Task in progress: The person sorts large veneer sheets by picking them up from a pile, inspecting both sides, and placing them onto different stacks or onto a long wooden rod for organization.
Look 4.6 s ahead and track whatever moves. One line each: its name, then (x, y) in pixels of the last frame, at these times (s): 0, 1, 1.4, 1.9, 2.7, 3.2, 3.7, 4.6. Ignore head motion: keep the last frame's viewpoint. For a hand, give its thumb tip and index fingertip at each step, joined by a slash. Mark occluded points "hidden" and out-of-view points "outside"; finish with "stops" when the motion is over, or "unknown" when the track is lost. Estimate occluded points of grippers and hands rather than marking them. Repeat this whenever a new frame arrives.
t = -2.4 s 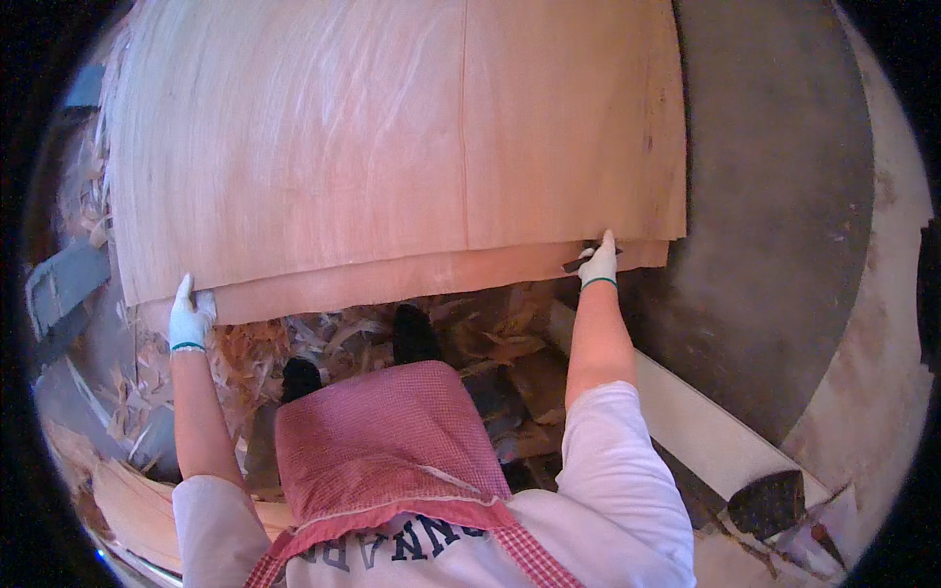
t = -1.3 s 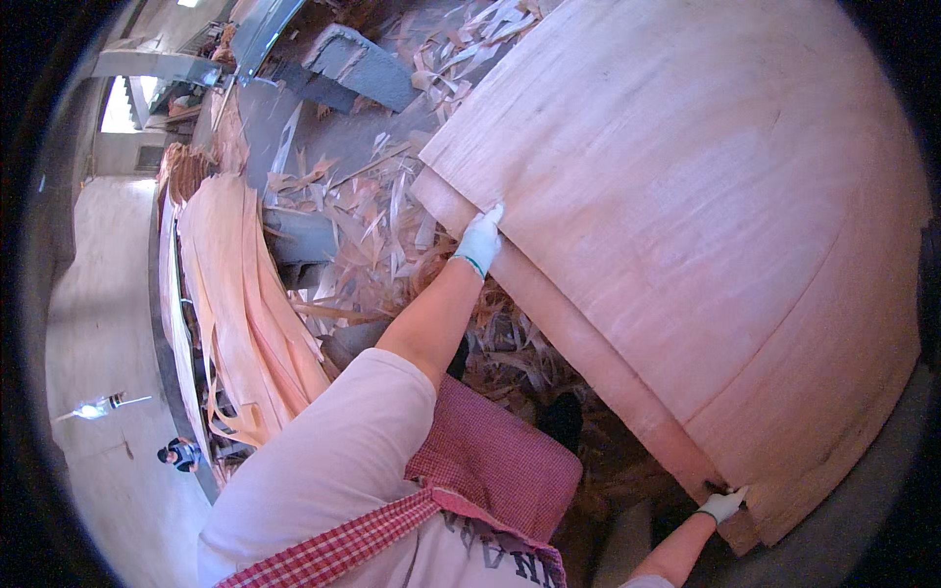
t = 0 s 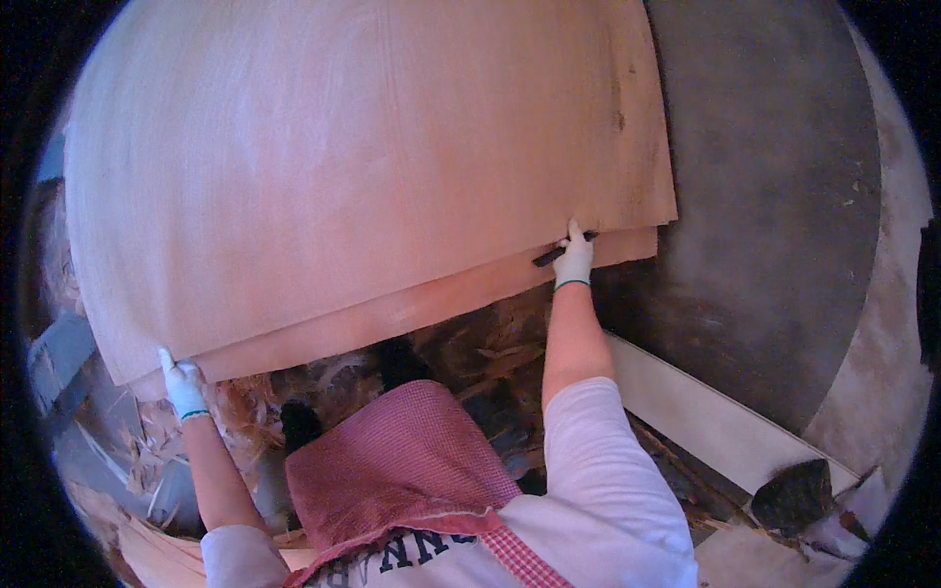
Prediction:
large flat veneer sheet: (382, 110) (192, 57) (148, 85) (148, 89) (131, 131) (143, 129) (266, 51) outside
small dark utility knife: (556, 253) hidden hidden hidden (453, 425) (407, 322) (428, 227) (531, 298)
left hand: (163, 348)/(181, 352) (136, 356)/(123, 372) (144, 337)/(147, 334) (150, 326)/(156, 322) (155, 345)/(164, 350) (234, 348)/(229, 333) (305, 314)/(295, 277) (293, 360)/(287, 343)
right hand: (572, 220)/(575, 220) (546, 365)/(566, 353) (456, 414)/(473, 405) (473, 405)/(482, 396) (425, 410)/(436, 403) (395, 326)/(406, 316) (432, 244)/(421, 206) (527, 302)/(529, 285)

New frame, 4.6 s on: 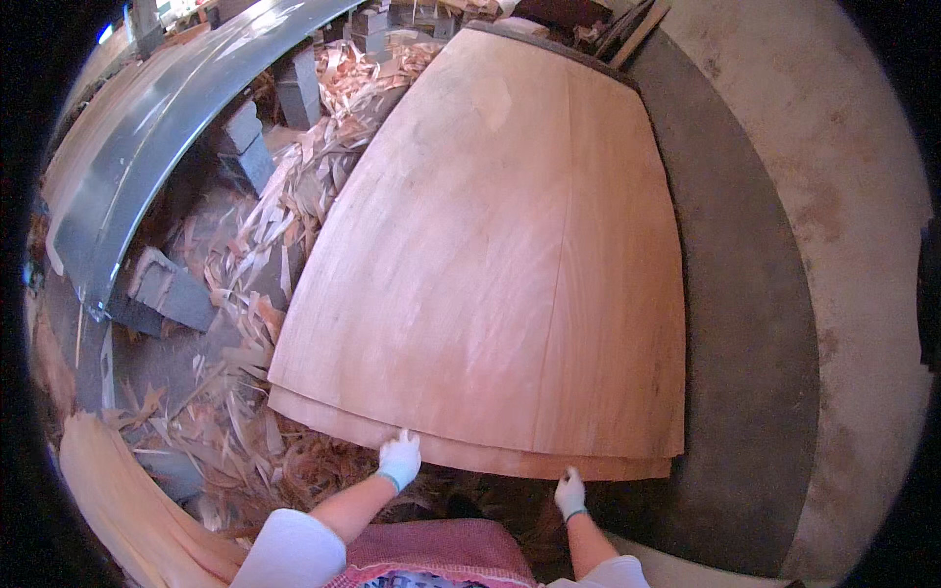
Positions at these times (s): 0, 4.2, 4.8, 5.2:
small dark utility knife: (566, 476) hidden (582, 410) (423, 408)
left hand: (416, 454)/(415, 445) (376, 509)/(368, 513) (287, 547)/(290, 543) (235, 563)/(239, 558)
right hand: (563, 477)/(567, 469) (796, 335)/(803, 330) (568, 398)/(564, 384) (416, 416)/(414, 412)

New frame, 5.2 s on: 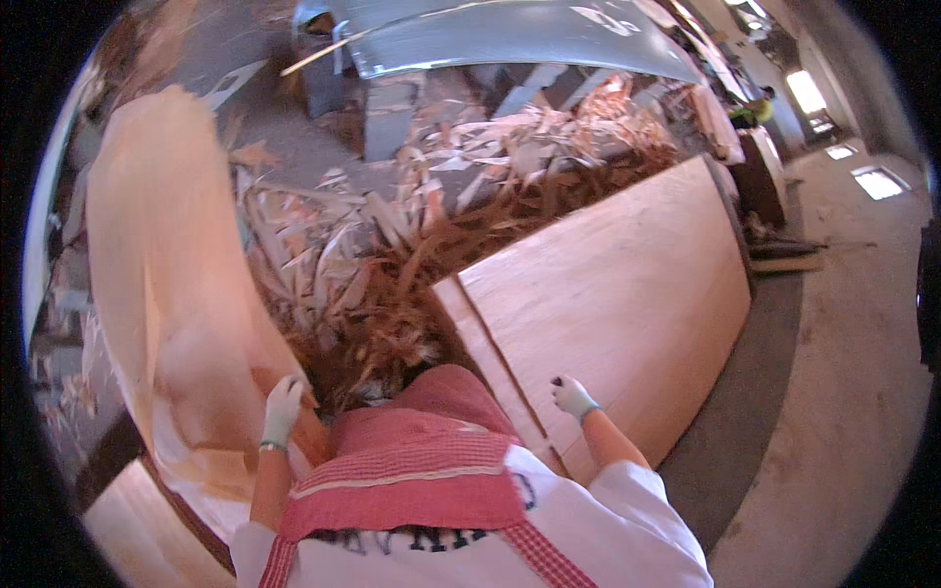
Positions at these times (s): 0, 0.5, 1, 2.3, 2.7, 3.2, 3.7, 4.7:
small dark utility knife: (559, 384) (499, 272) (548, 321) (478, 181) (475, 297) (475, 208) (480, 251) outside
long wooden rod: (456, 9) (456, 9) (456, 9) (456, 9) (442, 20) (470, 10) (476, 8) outside
left hand: (298, 387)/(297, 381) (311, 438)/(309, 434) (348, 324)/(341, 320) (320, 65)/(325, 68) (339, 29)/(345, 28) (296, 73)/(294, 59) (303, 84)/(301, 87) (241, 16)/(241, 19)
right hand: (551, 385)/(548, 381) (501, 278)/(494, 272) (549, 326)/(548, 324) (478, 187)/(480, 184) (482, 281)/(482, 282) (464, 205)/(467, 203) (487, 231)/(483, 234) outside

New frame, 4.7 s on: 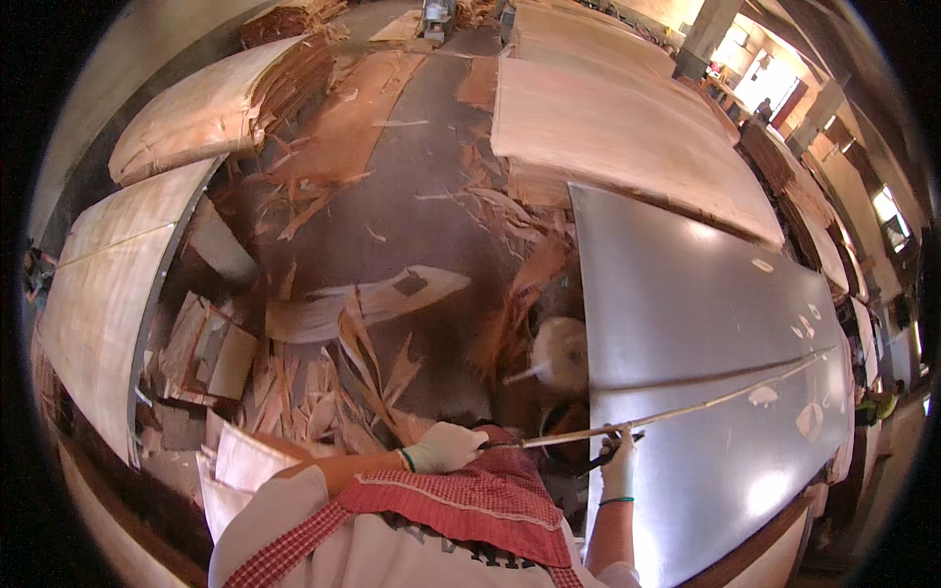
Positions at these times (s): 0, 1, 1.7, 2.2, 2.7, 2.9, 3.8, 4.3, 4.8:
small dark utility knife: (610, 451) (519, 158) (482, 167) (485, 166) (482, 167) (502, 166) (522, 82) (527, 78) (537, 77)
long wooden rod: (720, 400) (565, 113) (536, 125) (534, 116) (526, 111) (522, 110) (485, 122) (488, 107) (495, 126)
large thin streaked veneer sheet: (647, 147) (647, 147) (647, 147) (558, 127) (552, 129) (548, 126) (581, 95) (577, 75) (569, 56)
left hand: (478, 452)/(476, 445) (410, 127)/(406, 129) (462, 102)/(456, 104) (456, 95)/(451, 97) (453, 89)/(450, 90) (454, 88)/(451, 90) (486, 102)/(482, 103) (495, 87)/(492, 88) (494, 74)/(496, 82)
right hand: (627, 425)/(616, 426) (519, 146)/(517, 151) (502, 161)/(499, 165) (503, 165)/(501, 168) (501, 168)/(499, 170) (505, 164)/(505, 167) (520, 81)/(522, 85) (525, 73)/(529, 81) (535, 75)/(534, 78)

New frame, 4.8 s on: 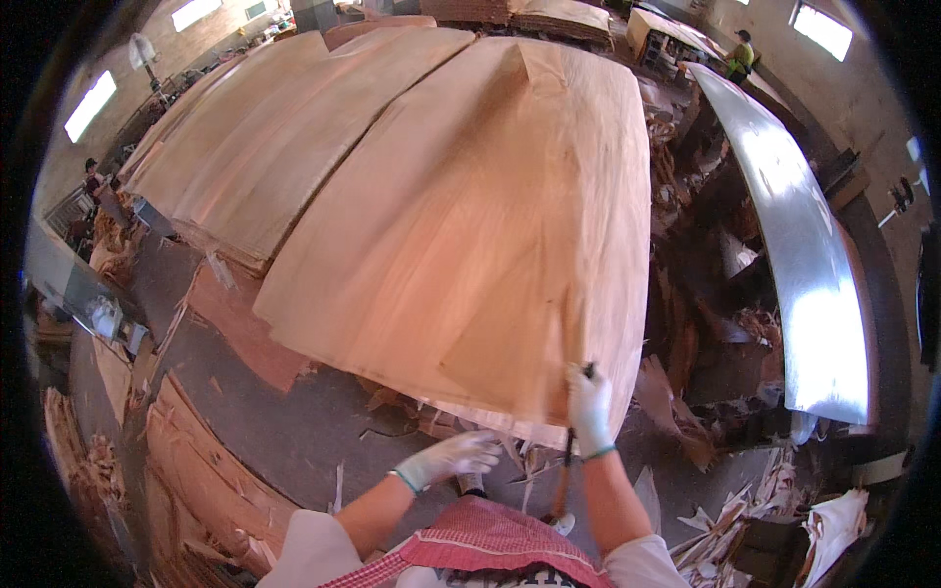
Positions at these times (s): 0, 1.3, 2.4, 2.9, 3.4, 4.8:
small dark utility knife: (590, 372) (880, 420) (865, 398) (859, 396) hidden hidden
long wooden rod: (568, 448) (860, 489) hidden hidden hidden (880, 345)
large thin streaked veneer sheet: (478, 220) (808, 311) (830, 307) (818, 303) (814, 303) (810, 296)
left hand: (477, 445)/(488, 439) (735, 386)/(731, 381) (793, 405)/(791, 405) (800, 398)/(795, 399) (829, 402)/(825, 393) unknown
right hand: (573, 371)/(571, 374) (875, 421)/(873, 425) (864, 399)/(863, 399) (857, 396)/(857, 398) (851, 424)/(851, 424) (864, 431)/(863, 434)

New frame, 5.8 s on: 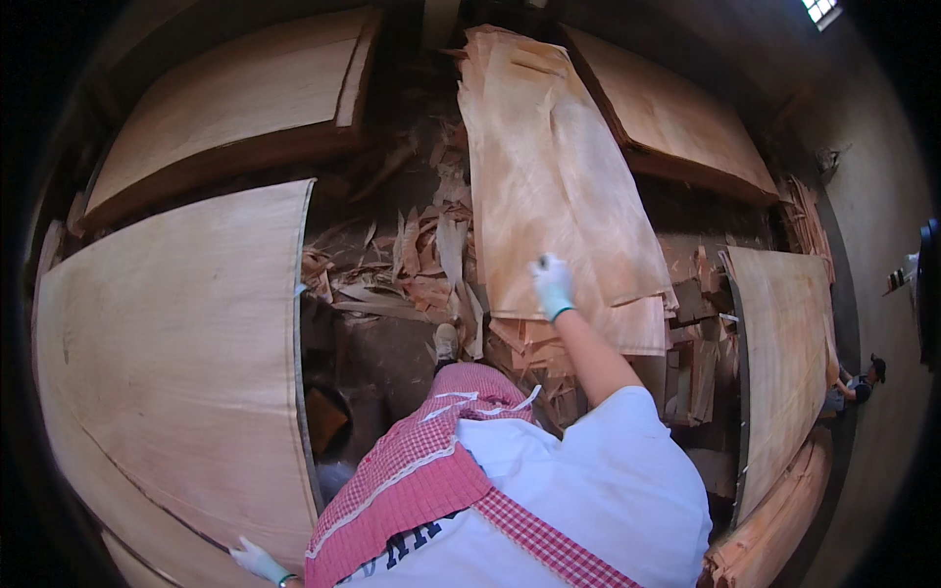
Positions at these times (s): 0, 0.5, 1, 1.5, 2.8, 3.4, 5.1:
small dark utility knife: (543, 263) (593, 236) (541, 97) outside (164, 52) hidden (74, 329)
narrow veneer strip: (551, 184) (551, 184) (542, 174) (363, 27) (123, 148) hidden (130, 346)
left hand: (239, 531)/(230, 540) (364, 242)/(358, 216) (476, 164)/(475, 169) outside (101, 167)/(107, 171) unknown
right hand: (531, 267)/(537, 263) (577, 234)/(577, 231) (596, 63)/(595, 52) outside (161, 57)/(161, 57) unknown

